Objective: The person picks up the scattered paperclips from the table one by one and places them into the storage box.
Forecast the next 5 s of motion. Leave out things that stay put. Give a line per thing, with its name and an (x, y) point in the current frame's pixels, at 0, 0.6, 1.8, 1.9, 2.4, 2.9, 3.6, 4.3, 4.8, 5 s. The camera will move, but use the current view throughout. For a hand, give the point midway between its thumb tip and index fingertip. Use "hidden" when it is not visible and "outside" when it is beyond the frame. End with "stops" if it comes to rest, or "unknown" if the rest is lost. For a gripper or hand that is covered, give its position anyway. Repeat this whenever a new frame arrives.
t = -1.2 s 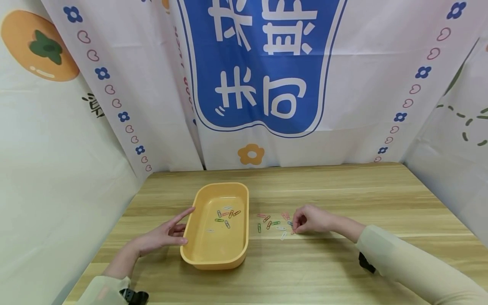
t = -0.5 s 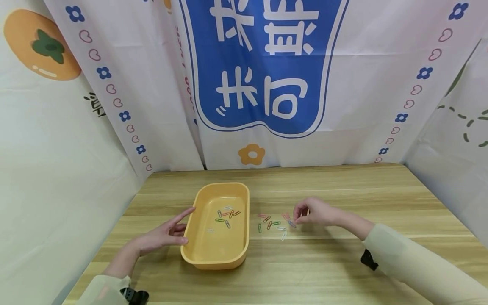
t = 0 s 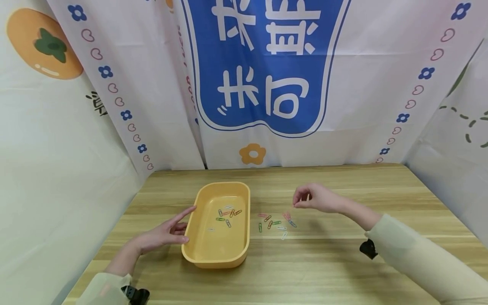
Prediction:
pink paperclip: (294, 206) (270, 191) (225, 191) (224, 191) (232, 211) stops
right hand: (287, 206) (264, 193) (218, 192) (217, 193) (217, 193) (234, 191) (282, 219) (286, 225) stops

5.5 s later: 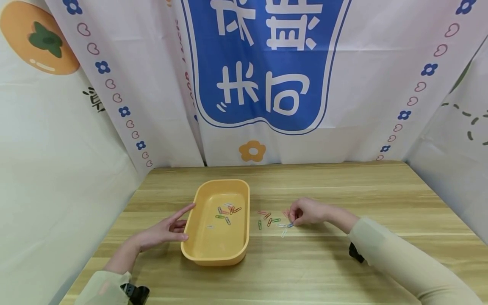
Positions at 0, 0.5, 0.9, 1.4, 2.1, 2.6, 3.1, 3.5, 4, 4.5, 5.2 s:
blue paperclip: (291, 225) (290, 225) (291, 225) (290, 225) (290, 215) (288, 194) (262, 180) (238, 180) (225, 182) (234, 202) (234, 202)
right hand: (288, 223) (287, 224) (287, 224) (287, 224) (286, 214) (284, 194) (257, 181) (233, 180) (220, 182) (220, 181) (260, 192)

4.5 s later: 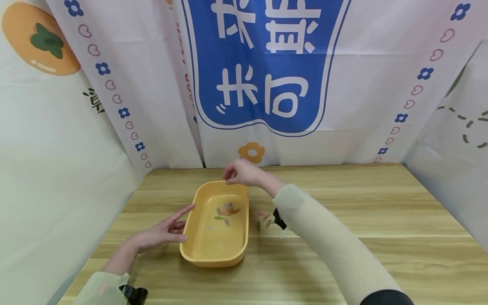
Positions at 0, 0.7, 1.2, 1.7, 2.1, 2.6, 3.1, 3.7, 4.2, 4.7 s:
pink paperclip: (286, 214) (286, 214) (286, 214) (287, 215) (286, 216) (287, 216) (287, 215) (287, 215) (288, 214) (290, 199)
right hand: (219, 182) (259, 193) (279, 209) (280, 214) (283, 214) (283, 214) (283, 214) (283, 214) (284, 213) (283, 199)

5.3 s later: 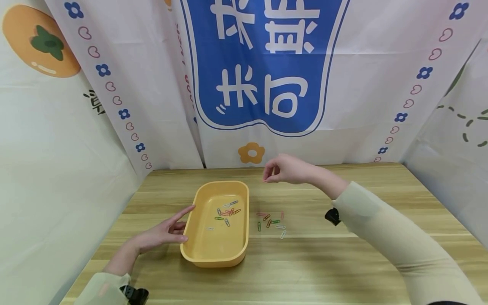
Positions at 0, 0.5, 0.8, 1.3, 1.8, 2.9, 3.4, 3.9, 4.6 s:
pink paperclip: (265, 181) (236, 182) (226, 187) (227, 206) stops
right hand: (259, 183) (230, 183) (219, 187) (220, 188) (238, 187) (274, 214) stops

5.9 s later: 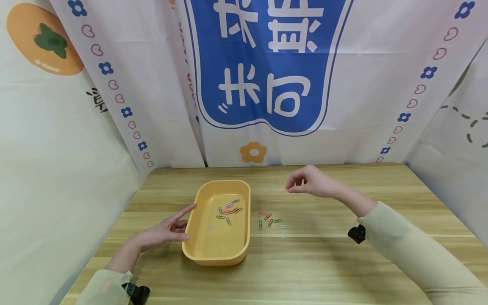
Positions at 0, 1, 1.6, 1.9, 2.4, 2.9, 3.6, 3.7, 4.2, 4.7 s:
pink paperclip: (287, 191) (236, 183) (225, 186) (235, 198) stops
right hand: (280, 191) (230, 183) (218, 186) (219, 187) (238, 197) (257, 210) (256, 213) (256, 213) (257, 213) (259, 207)

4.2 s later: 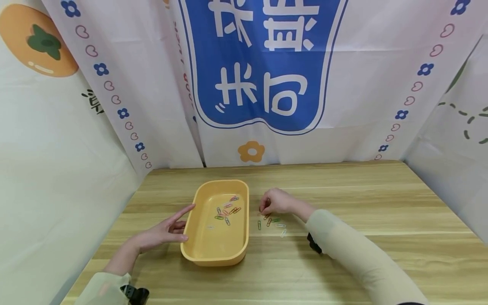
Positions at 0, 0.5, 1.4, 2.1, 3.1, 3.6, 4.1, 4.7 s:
pink paperclip: (261, 213) (263, 209) (253, 193) (222, 200) (210, 220) stops
right hand: (255, 213) (258, 207) (246, 193) (216, 200) (211, 207) (234, 203) (256, 211) (263, 215)

